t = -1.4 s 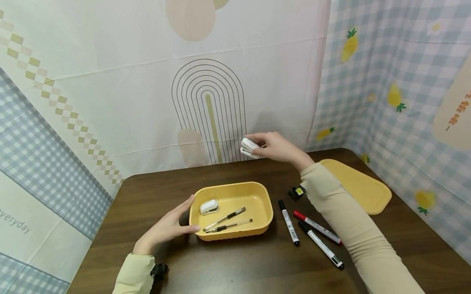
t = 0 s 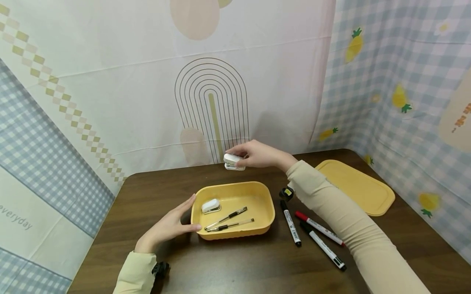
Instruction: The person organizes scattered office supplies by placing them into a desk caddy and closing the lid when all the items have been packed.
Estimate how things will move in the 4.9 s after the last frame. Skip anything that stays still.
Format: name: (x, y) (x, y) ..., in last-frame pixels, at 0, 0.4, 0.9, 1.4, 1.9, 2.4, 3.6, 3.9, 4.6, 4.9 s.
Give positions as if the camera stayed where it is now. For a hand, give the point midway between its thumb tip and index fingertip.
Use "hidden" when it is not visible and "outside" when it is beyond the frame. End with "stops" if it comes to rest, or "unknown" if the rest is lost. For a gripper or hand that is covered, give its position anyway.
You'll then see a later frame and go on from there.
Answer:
small white stapler: (234, 162) (232, 172) (228, 179) (225, 186) (225, 191) (225, 194) (227, 199) stops
right hand: (232, 160) (230, 170) (226, 178) (223, 184) (223, 190) (223, 193) (225, 199) (225, 199) (225, 198) (225, 195)

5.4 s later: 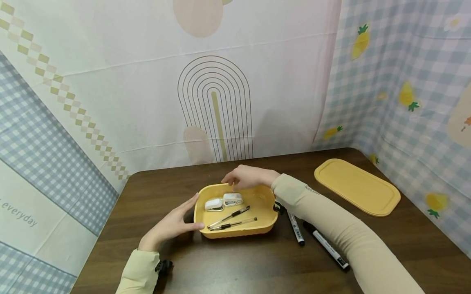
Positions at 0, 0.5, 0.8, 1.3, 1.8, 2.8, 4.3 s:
right hand: (230, 185) (238, 180) (247, 178) (258, 173) (271, 172) (296, 176) (310, 208)

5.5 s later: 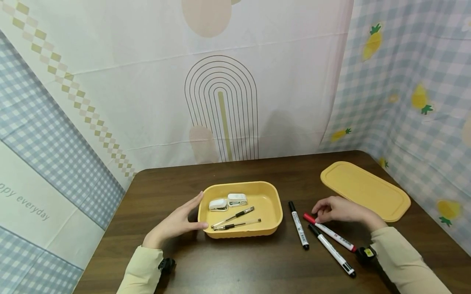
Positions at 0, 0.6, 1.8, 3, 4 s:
red-capped white marker: (330, 232) (330, 232) (330, 231) (332, 228) (331, 214)
right hand: (315, 217) (314, 220) (313, 219) (314, 215) (313, 201)

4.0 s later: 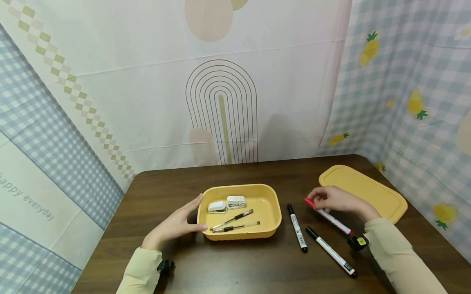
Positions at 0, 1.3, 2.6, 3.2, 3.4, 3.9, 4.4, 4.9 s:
red-capped white marker: (329, 216) (327, 198) (309, 186) (290, 182) (285, 181) (268, 180) (254, 183) (242, 190)
right hand: (312, 203) (311, 185) (293, 174) (275, 172) (270, 171) (254, 172) (239, 177) (228, 187)

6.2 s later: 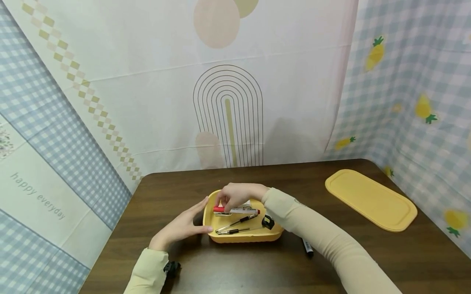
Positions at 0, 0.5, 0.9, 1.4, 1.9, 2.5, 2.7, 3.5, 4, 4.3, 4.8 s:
red-capped white marker: (237, 211) (235, 213) (235, 213) (235, 215) (239, 228) stops
right hand: (222, 210) (221, 213) (221, 213) (222, 212) (222, 209) (231, 194) (238, 187) (277, 171) (295, 171) (305, 172) (321, 175)

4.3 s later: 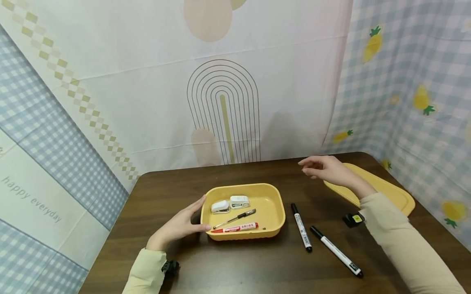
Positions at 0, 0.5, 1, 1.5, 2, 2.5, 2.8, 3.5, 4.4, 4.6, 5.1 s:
right hand: (303, 168) (319, 170) (319, 193) (318, 208) (318, 215) (316, 221) (315, 224) stops

